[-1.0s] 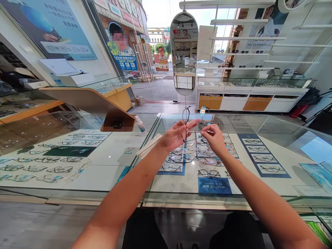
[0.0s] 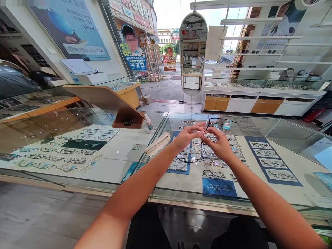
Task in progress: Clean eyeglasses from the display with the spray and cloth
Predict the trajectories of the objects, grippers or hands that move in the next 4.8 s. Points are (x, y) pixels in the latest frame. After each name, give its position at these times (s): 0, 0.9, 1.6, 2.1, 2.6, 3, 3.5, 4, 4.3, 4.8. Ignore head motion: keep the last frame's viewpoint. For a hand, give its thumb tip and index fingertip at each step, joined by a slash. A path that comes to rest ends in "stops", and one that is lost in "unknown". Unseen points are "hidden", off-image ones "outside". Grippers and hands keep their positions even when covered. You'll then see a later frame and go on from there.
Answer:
black round-frame eyeglasses with blue tag: (209, 127) (217, 125) (218, 124) (211, 128) (201, 137) (200, 140) (202, 137) (210, 129) (208, 131) (212, 130)
small white spray bottle: (149, 122) (145, 120) (171, 116) (174, 130) (183, 136) (184, 139) (186, 140) (194, 144) (195, 147) (158, 115)
left hand: (205, 133)/(205, 134) (154, 123)/(147, 117) (177, 109)/(179, 114) (172, 113)/(179, 136) (190, 127)/(189, 144) (192, 128)/(191, 143) (191, 128)/(191, 144) (200, 137)/(191, 151) (203, 140)/(191, 151) (162, 118)/(161, 116)
right hand: (201, 136)/(202, 134) (212, 128)/(211, 128) (213, 128)/(211, 128) (207, 132)/(205, 134) (201, 139)/(195, 145) (198, 142)/(192, 148) (202, 138)/(194, 143) (208, 132)/(201, 135) (207, 135)/(200, 138) (210, 132)/(203, 134)

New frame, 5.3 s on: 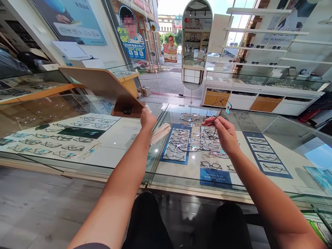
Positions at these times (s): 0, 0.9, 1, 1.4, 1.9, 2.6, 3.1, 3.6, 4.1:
black round-frame eyeglasses with blue tag: (214, 120) (217, 117) (217, 118) (218, 117) (213, 119) (212, 118) (207, 123) (204, 125) (202, 128)
beige cleaning cloth: (160, 133) (165, 130) (165, 130) (170, 118) (204, 118) (203, 119) (202, 115) (202, 119) (206, 117)
left hand: (155, 118)/(149, 110) (166, 132)/(162, 130) (169, 130)/(162, 129) (167, 109)/(164, 112) (199, 119)/(197, 120) (198, 117)/(196, 118) (200, 118)/(195, 120) (198, 118)/(198, 119) (201, 118)/(198, 114)
right hand: (215, 120)/(206, 122) (217, 120)/(207, 121) (217, 120)/(207, 122) (218, 119)/(208, 122) (214, 120)/(204, 125) (212, 119)/(203, 125) (206, 122)/(199, 130) (203, 127)/(196, 135) (200, 129)/(196, 138)

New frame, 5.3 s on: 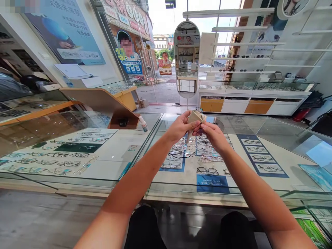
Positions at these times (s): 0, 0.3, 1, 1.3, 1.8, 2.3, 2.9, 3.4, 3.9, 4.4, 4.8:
black round-frame eyeglasses with blue tag: (200, 123) (197, 128) (197, 127) (194, 131) (209, 117) (203, 121) (203, 122) (200, 121) (202, 122) (202, 121) (199, 122)
beige cleaning cloth: (195, 118) (191, 126) (190, 130) (190, 130) (192, 134) (196, 140) (195, 139) (195, 140) (197, 140) (197, 139) (195, 138)
left hand: (201, 124)/(197, 120) (198, 127)/(195, 127) (196, 128)/(195, 126) (193, 121)/(193, 124) (191, 118)/(194, 126) (198, 125)/(198, 134) (204, 134)/(204, 132) (199, 127)/(201, 128) (200, 129)/(202, 128) (202, 130)/(203, 130) (199, 124)/(198, 128)
right hand: (200, 126)/(194, 133) (195, 132)/(191, 140) (198, 130)/(195, 137) (193, 132)/(191, 141) (209, 119)/(205, 124) (204, 121)/(199, 125) (202, 122)/(197, 126) (200, 124)/(193, 125) (201, 123)/(196, 124) (201, 123)/(196, 123) (199, 125)/(190, 123)

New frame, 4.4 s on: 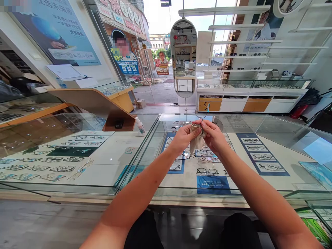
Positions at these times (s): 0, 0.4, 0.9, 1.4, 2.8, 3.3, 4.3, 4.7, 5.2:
black round-frame eyeglasses with blue tag: (202, 120) (199, 122) (204, 120) (216, 111) (204, 122) (204, 129) (194, 118) stops
beige cleaning cloth: (197, 140) (194, 139) (197, 138) (179, 163) (181, 172) stops
left hand: (202, 129)/(203, 129) (199, 124)/(198, 128) (199, 124)/(202, 130) (197, 152)/(190, 154) (205, 159)/(196, 160) (206, 139)/(200, 119) (187, 118)/(177, 111) (190, 121)/(180, 113) (191, 122)/(178, 111)
right hand: (201, 122)/(196, 122) (198, 124)/(189, 122) (203, 121)/(195, 121) (217, 112)/(210, 111) (211, 121)/(207, 130) (210, 133)/(209, 143) (213, 122)/(216, 120) (199, 125)/(208, 114) (201, 123)/(209, 114)

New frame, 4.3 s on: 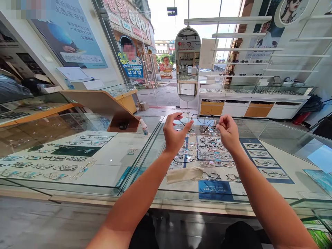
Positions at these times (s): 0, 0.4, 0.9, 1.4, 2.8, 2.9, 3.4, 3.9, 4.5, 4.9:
black round-frame eyeglasses with blue tag: (198, 122) (197, 122) (198, 121) (197, 120) (197, 121) (197, 120) (196, 116) (201, 76) (197, 75) (199, 76)
left hand: (192, 121)/(182, 114) (195, 124)/(185, 117) (196, 125)/(183, 114) (195, 125)/(183, 118) (193, 124)/(182, 118) (192, 125)/(182, 118) (192, 120)/(181, 112) (194, 87)/(180, 73) (194, 88)/(177, 74) (191, 85)/(177, 76)
right hand: (217, 126)/(220, 124) (203, 128)/(213, 118) (205, 126)/(214, 118) (206, 125)/(214, 117) (206, 125)/(213, 117) (206, 126)/(214, 117) (205, 121)/(211, 114) (214, 85)/(223, 75) (213, 86)/(222, 73) (217, 82)/(223, 73)

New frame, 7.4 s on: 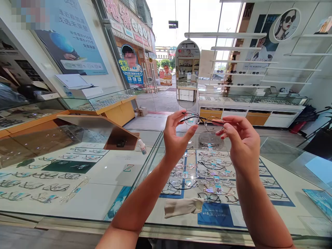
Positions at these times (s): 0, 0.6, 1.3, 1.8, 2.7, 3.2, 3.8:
black round-frame eyeglasses with blue tag: (200, 120) (200, 119) (203, 132) (207, 131) (195, 140) (188, 145) (188, 145)
left hand: (198, 127)/(184, 112) (196, 126)/(184, 111) (203, 139)/(199, 118) (197, 131)/(191, 114) (192, 141)/(191, 144) (183, 159)/(185, 159) (182, 157)/(184, 157)
right hand: (225, 124)/(223, 121) (224, 126)/(221, 121) (209, 134)/(208, 138) (209, 131)/(207, 133) (218, 136)/(212, 129) (223, 140)/(222, 142) (218, 144)/(215, 146)

